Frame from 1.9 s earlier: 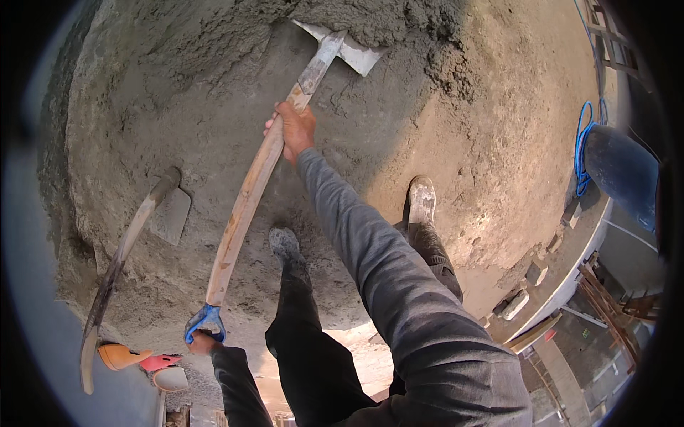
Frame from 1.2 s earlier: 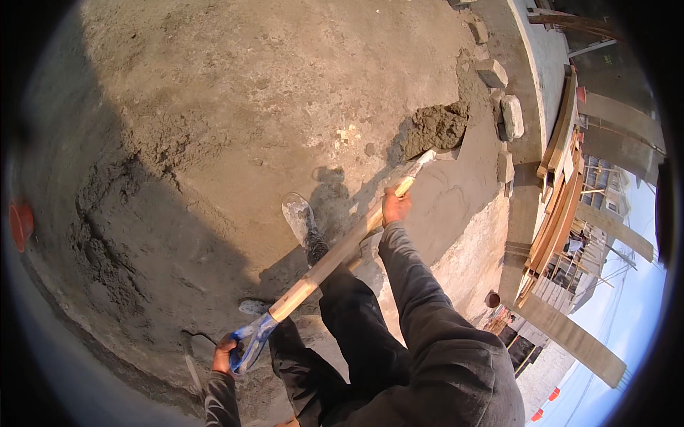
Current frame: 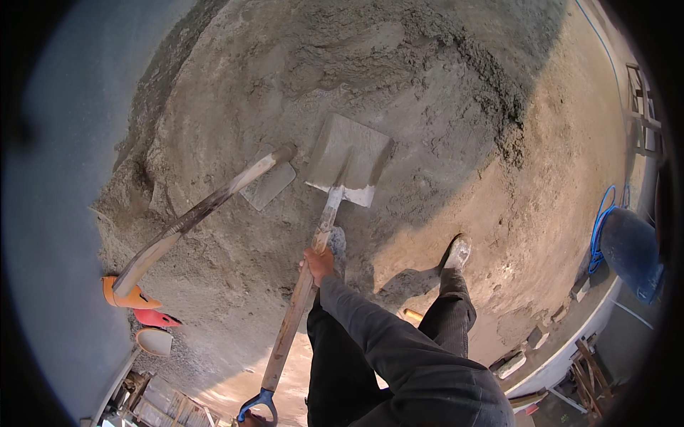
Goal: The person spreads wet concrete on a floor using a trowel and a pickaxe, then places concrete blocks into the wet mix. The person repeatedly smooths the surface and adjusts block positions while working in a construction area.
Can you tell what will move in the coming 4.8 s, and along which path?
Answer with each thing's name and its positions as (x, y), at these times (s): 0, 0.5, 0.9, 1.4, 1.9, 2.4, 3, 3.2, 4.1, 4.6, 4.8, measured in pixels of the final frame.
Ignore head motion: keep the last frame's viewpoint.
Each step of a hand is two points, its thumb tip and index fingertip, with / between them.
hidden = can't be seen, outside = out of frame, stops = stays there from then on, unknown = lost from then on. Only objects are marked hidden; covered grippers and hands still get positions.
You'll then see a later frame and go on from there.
shovel with wooden shaft and blue grip: (312, 267) (322, 191) (371, 230) (447, 314) (429, 306) (316, 259) (334, 160) (345, 190) (522, 302) (493, 320) (474, 297)
left hand: (243, 403)/(247, 406) (241, 311)/(243, 314) (182, 299)/(184, 302) (342, 276)/(329, 273) (235, 302)/(232, 309) (223, 399)/(227, 405) (248, 281)/(253, 287) (212, 297)/(216, 306) (505, 270)/(497, 273) (426, 262)/(418, 265) (308, 282)/(305, 288)
right hand: (311, 243)/(317, 239) (331, 153)/(336, 151) (396, 219)/(396, 219) (473, 311)/(472, 321) (463, 292)/(463, 293) (316, 242)/(324, 235) (345, 126)/(349, 124) (362, 176)/(367, 175) (528, 312)/(523, 318) (511, 320)/(508, 322) (506, 288)/(503, 289)

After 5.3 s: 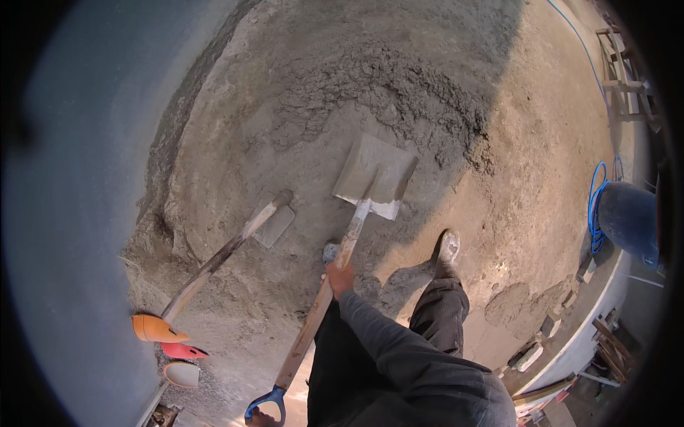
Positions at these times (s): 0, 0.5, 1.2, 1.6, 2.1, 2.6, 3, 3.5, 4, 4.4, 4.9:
shovel with wooden shaft and blue grip: (335, 278) (306, 217) (346, 250) (454, 297) (464, 323) (345, 288) (332, 214) (334, 188) (414, 292) (485, 291) (475, 259)
left hand: (254, 405)/(256, 409) (278, 349)/(281, 352) (200, 332)/(204, 338) (343, 278)/(338, 279) (372, 302)/(368, 300) (244, 395)/(243, 397) (273, 354)/(274, 357) (251, 298)/(252, 302) (251, 299)/(246, 302) (398, 267)/(393, 270) (404, 196)/(396, 198)
right hand: (330, 264)/(336, 262) (297, 192)/(303, 192) (350, 241)/(353, 240) (478, 289)/(477, 292) (491, 317)/(488, 321) (347, 270)/(352, 269) (328, 186)/(332, 188) (341, 161)/(346, 160) (433, 279)/(433, 280) (510, 292)/(510, 301) (502, 269)/(494, 273)

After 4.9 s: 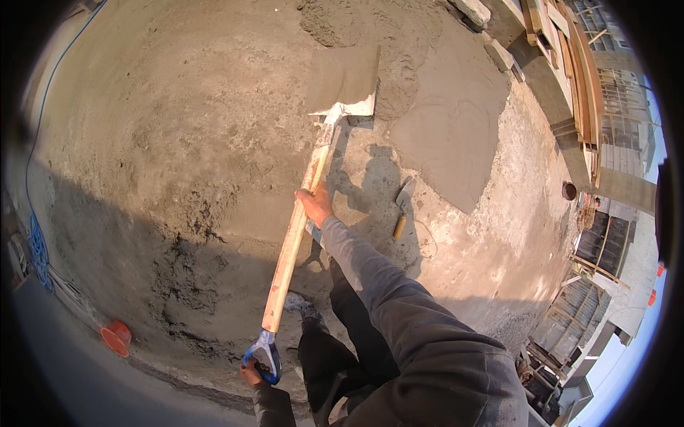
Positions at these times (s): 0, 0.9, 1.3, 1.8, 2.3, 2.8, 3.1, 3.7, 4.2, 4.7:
shovel with wooden shaft and blue grip: (303, 208) (351, 9) stops
trowel with wooden handle: (404, 205) (404, 203) (421, 236) (454, 182) (408, 66) (403, 16) (425, 10) (439, 15) (436, 4) outside
left hand: (251, 359)/(255, 361) (316, 156)/(327, 144) (286, 190)/(286, 186) (154, 275)/(149, 266) outside outside outside outside outside outside
right hand: (300, 192)/(315, 184) (394, 232)/(397, 231) (409, 281)/(412, 280) (417, 242)/(422, 245) (350, 129)/(357, 139) (337, 61)/(339, 77) (379, 37)/(383, 44) (425, 25)/(430, 34) (417, 16)/(425, 22) outside

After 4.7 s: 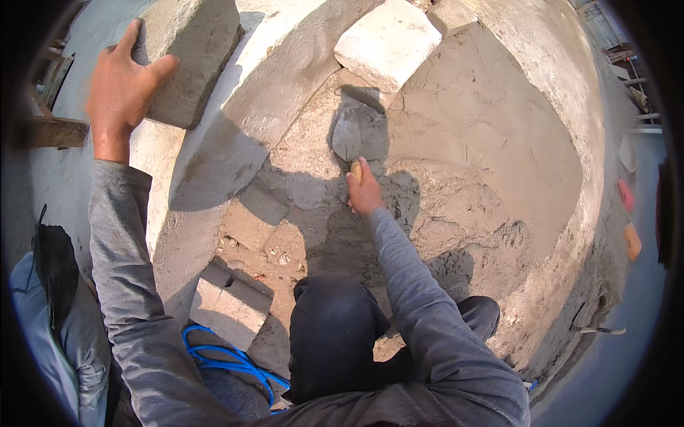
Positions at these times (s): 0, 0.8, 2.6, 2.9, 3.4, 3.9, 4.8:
trowel with wooden handle: (348, 146) (339, 148) (412, 137) (484, 171) (393, 219) (323, 236) (394, 161)
broken grey concrete block: (187, 59) (194, 55) (173, 54) (158, 62) (155, 59) (168, 93) (166, 50)
left hand: (164, 63)/(136, 22) (171, 57)/(143, 23) (147, 57)/(128, 29) (132, 60)/(118, 33) (134, 58)/(115, 37) (157, 59)/(128, 29) (145, 53)/(124, 31)
right hand: (351, 174)/(362, 157) (344, 178)/(352, 159) (426, 166)/(432, 149) (484, 200)/(493, 183) (421, 248)/(423, 223) (353, 255)/(345, 234) (402, 194)/(410, 175)

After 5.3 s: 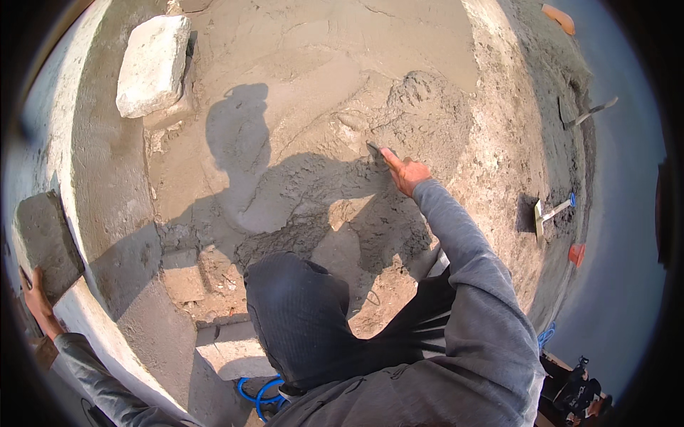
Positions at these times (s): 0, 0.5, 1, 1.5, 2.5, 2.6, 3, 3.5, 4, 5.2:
trowel with wooden handle: (360, 139) (385, 137) (448, 119) (462, 113) (479, 77) (478, 85) (416, 85) (373, 61) (344, 101) (320, 236)
right hand: (393, 171)/(383, 148) (407, 169)/(409, 157) (451, 136)/(444, 140) (461, 138)/(457, 133) (484, 94)/(482, 83) (483, 106)/(483, 92) (433, 103)/(425, 86) (395, 83)/(394, 69) (370, 129)/(365, 116) (359, 243)/(347, 232)

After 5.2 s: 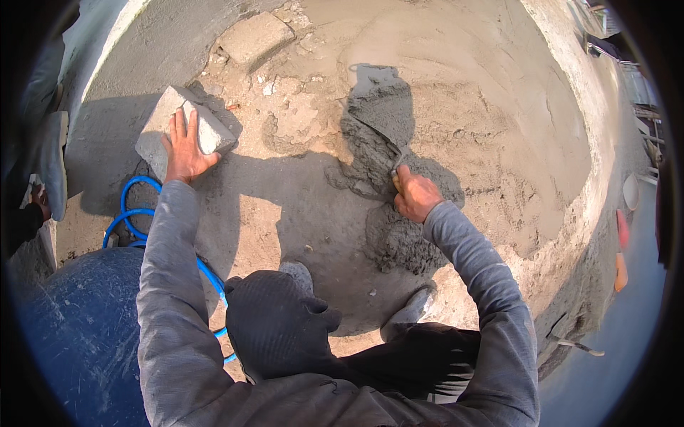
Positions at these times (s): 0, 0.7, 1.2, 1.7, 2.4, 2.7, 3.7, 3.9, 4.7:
trowel with wooden handle: (387, 147) (312, 144) (299, 99) (268, 120) (405, 73) (348, 70) (277, 166) (294, 128) (441, 190)
left hand: (213, 154)/(193, 107) (226, 155)/(204, 111) (228, 155)/(204, 113) unknown
right hand: (404, 190)/(408, 172) (312, 167)/(314, 181) (308, 128)/(318, 132) (285, 143)/(301, 136) (403, 83)/(399, 93) (364, 92)/(378, 92) (301, 193)/(314, 194) (315, 158)/(328, 152) (436, 211)/(433, 222)

